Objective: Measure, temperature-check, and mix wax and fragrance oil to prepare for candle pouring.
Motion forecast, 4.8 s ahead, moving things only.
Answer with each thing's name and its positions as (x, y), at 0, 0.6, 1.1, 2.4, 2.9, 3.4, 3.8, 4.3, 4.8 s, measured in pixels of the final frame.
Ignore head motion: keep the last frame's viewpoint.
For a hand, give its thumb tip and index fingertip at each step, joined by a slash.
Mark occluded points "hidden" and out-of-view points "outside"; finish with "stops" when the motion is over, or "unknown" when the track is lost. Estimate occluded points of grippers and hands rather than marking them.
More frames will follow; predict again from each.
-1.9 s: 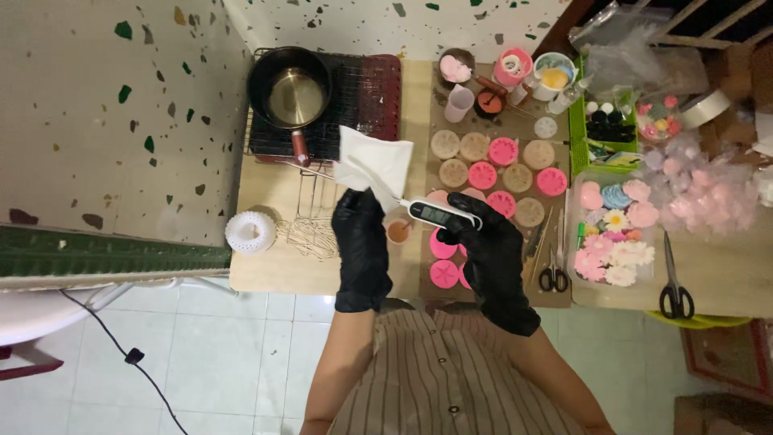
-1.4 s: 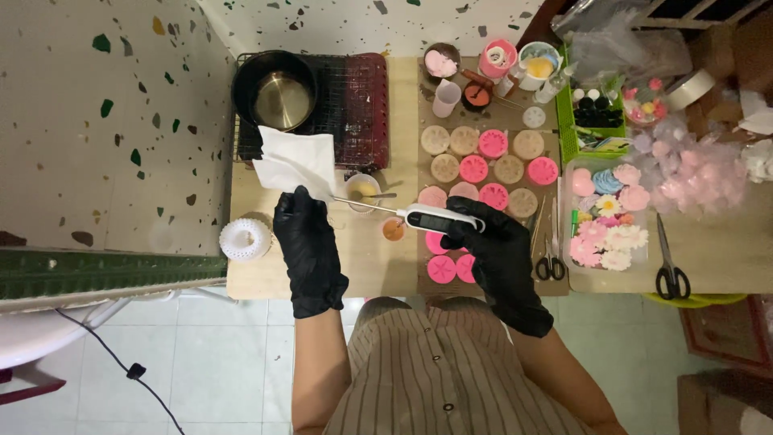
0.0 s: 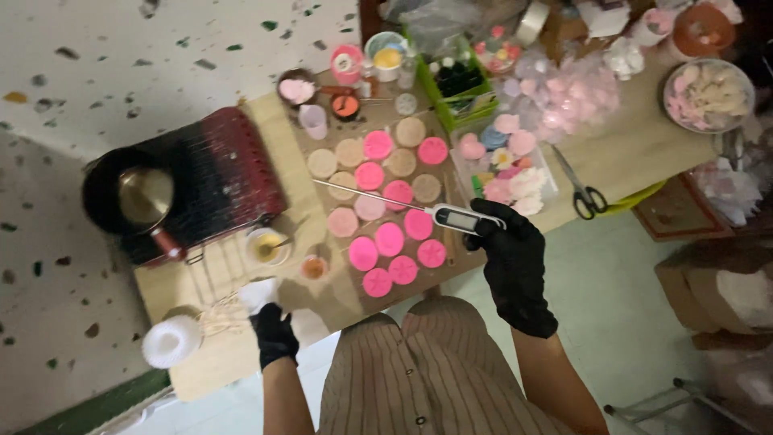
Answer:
digital probe thermometer: (451, 217) (592, 190) (553, 200) hidden (552, 200) stops
white paper tissue: (258, 296) (251, 313) (247, 302) stops
clear bottle of amber fragrance oil: (367, 87) (367, 87) hidden (357, 58) (343, 67) (391, 189) (373, 248) (242, 299) (212, 321)
small white bottle cap: (367, 71) (367, 71) hidden hidden (347, 41) (385, 137) (365, 223) hidden hidden
left hand: (288, 309)/(272, 296) (263, 322)/(243, 329) (261, 323)/(261, 324) (263, 348)/(244, 351) (344, 252)/(316, 248) (410, 184)/(380, 164) (377, 264)/(341, 232) (243, 309)/(208, 292) (218, 319)/(183, 314)
right hand: (482, 223)/(478, 207) (595, 208)/(602, 193) (552, 205)/(559, 198) (351, 59)/(353, 36) (338, 53)/(341, 42) (380, 165)/(383, 156) (388, 233)/(357, 214) (312, 186)/(305, 181) (303, 234)/(299, 217)

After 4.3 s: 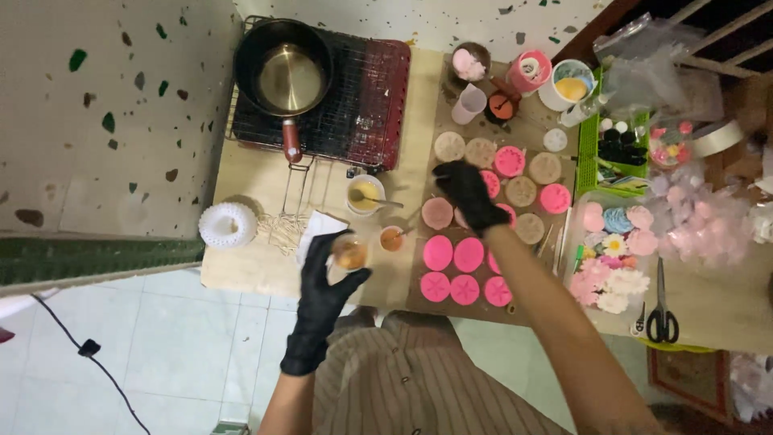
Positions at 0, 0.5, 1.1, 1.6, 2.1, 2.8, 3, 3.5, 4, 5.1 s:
clear bottle of amber fragrance oil: (350, 253) (301, 253) (308, 224) (299, 224) (298, 209) (316, 191) (319, 190) (321, 189) (284, 250) (252, 320)
long metal spoon: (379, 202) (379, 202) (363, 204) (367, 204) (371, 203) (385, 207) (387, 205) (387, 204) (362, 214) (348, 202)
black saucepan with wooden handle: (284, 69) (284, 69) (284, 69) (284, 69) (284, 69) (284, 69) (284, 69) (284, 69) (284, 69) (322, 72)
left hand: (370, 272)/(348, 237) (325, 259)/(298, 236) (323, 240)/(296, 218) (309, 243)/(280, 221) (304, 230)/(275, 201) (314, 216)/(300, 182) (315, 215)/(303, 182) (320, 212)/(306, 179) (293, 270)/(261, 248) (263, 330)/(232, 319)
right hand: (443, 177)/(440, 168) (414, 218)/(419, 200) (368, 204)/(364, 198) (363, 207)/(362, 205) (407, 240)/(383, 223) (418, 245)/(401, 234) (419, 246)/(402, 234) (422, 216)/(412, 202) (368, 245)/(348, 219) (339, 142)/(338, 139)

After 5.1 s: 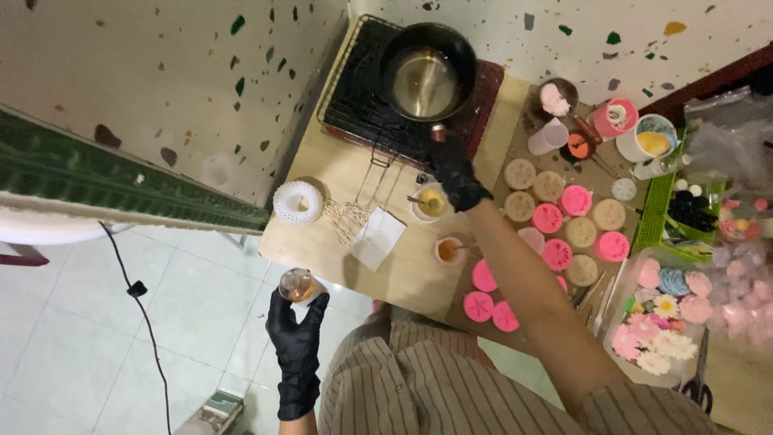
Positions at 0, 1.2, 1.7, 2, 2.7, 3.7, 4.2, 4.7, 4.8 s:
clear bottle of amber fragrance oil: (300, 288) (346, 274) (347, 269) (348, 267) (343, 269) (357, 249) (375, 221) (385, 207) (385, 205)
black saucepan with wooden handle: (428, 74) (489, 166) (484, 168) (485, 151) (413, 54) (400, 75) stops
left hand: (325, 298)/(300, 280) (370, 289)/(343, 266) (370, 285)/(346, 263) (371, 282)/(346, 261) (365, 282)/(339, 262) (376, 265)/(352, 242) (389, 237)/(370, 212) (397, 220)/(382, 193) (398, 219)/(382, 191)
right hand: (425, 142)/(423, 139) (491, 232)/(493, 232) (490, 233)/(497, 229) (491, 218)/(496, 225) (408, 121)/(411, 124) (410, 211)/(410, 207) (428, 201)/(429, 197) stops

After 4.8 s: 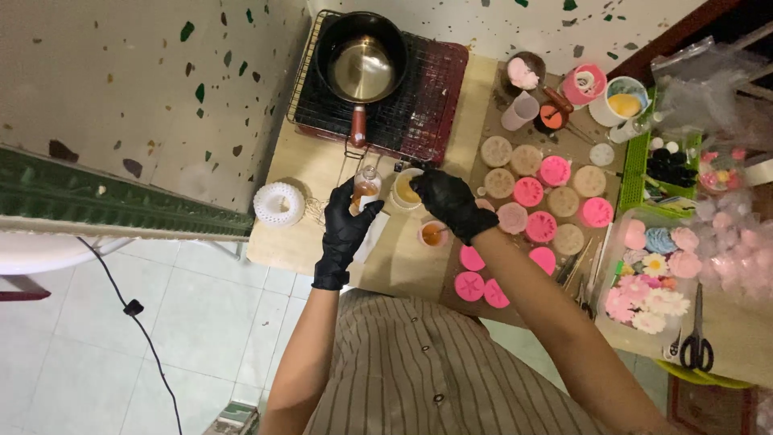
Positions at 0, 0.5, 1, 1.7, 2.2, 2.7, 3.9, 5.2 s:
clear bottle of amber fragrance oil: (365, 191) (371, 178) (382, 171) (395, 173) stops
long metal spoon: hidden (438, 190) (444, 187) (454, 182) stops
left hand: (380, 203)/(360, 177) (382, 191)/(365, 159) (389, 186)/(377, 155) (385, 186)/(392, 158) (380, 189)/(393, 160) (378, 189)/(392, 161) (393, 187)/(399, 155) (383, 186)/(399, 156)
right hand: (414, 185)/(416, 180) (469, 228)/(457, 210) (467, 231)/(458, 213) (503, 188)/(492, 182) (499, 188)/(487, 185) (496, 190)/(483, 188) (486, 197)/(480, 192) (504, 184)/(494, 181)

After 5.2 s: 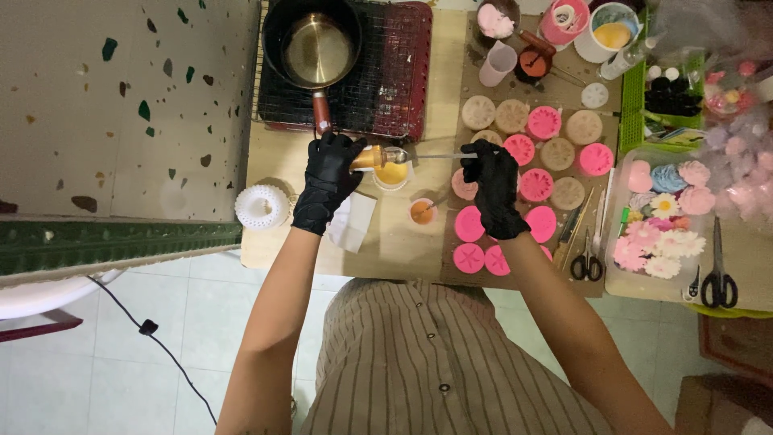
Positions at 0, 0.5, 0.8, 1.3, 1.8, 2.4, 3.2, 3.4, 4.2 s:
clear bottle of amber fragrance oil: (370, 157) (370, 157) (367, 155) (361, 143) (366, 138) (346, 142) (356, 192) (360, 203) (383, 216)
long metal spoon: (431, 156) (430, 158) (421, 161) (421, 158) (426, 160) (427, 158) (401, 154) stops
small clear plastic spoon: (432, 205) (432, 205) (432, 205) (432, 205) (432, 205) (432, 205) (432, 205) (432, 205) (447, 213)
left hand: (357, 174)/(366, 140) (367, 173)/(366, 141) (378, 170)/(365, 136) (375, 163)/(362, 133) (382, 168)/(369, 123) (364, 171)/(347, 132) (371, 207)/(350, 179) (374, 219)/(353, 193) (390, 231)/(382, 200)
right hand: (483, 147)/(473, 145) (479, 149)/(468, 149) (468, 157)/(456, 157) (469, 163)/(460, 154) (474, 163)/(467, 153) (467, 170)/(463, 157) (414, 150)/(413, 139) (442, 185)/(438, 167) (487, 208)/(475, 200)

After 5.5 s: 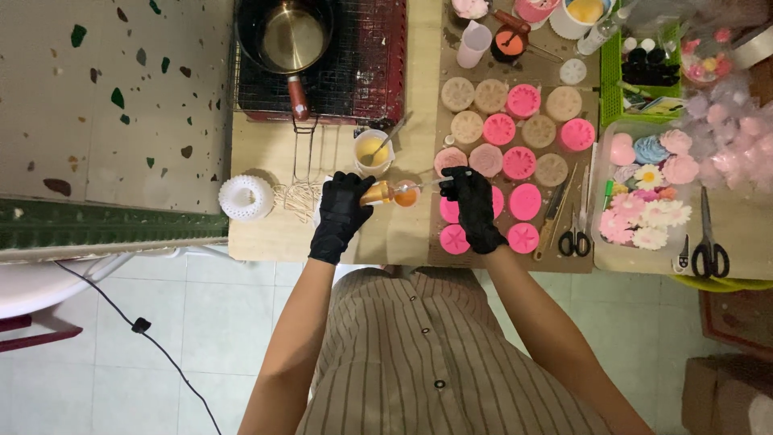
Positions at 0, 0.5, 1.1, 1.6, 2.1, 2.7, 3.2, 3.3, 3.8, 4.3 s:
right hand: (458, 174)/(447, 171) (462, 174)/(451, 172) (463, 187)/(457, 181) (461, 181)/(453, 176) (463, 176)/(451, 175) (462, 178)/(451, 175) (465, 189)/(456, 182) (467, 188)/(457, 182) (466, 181)/(454, 177) (467, 181)/(453, 178)

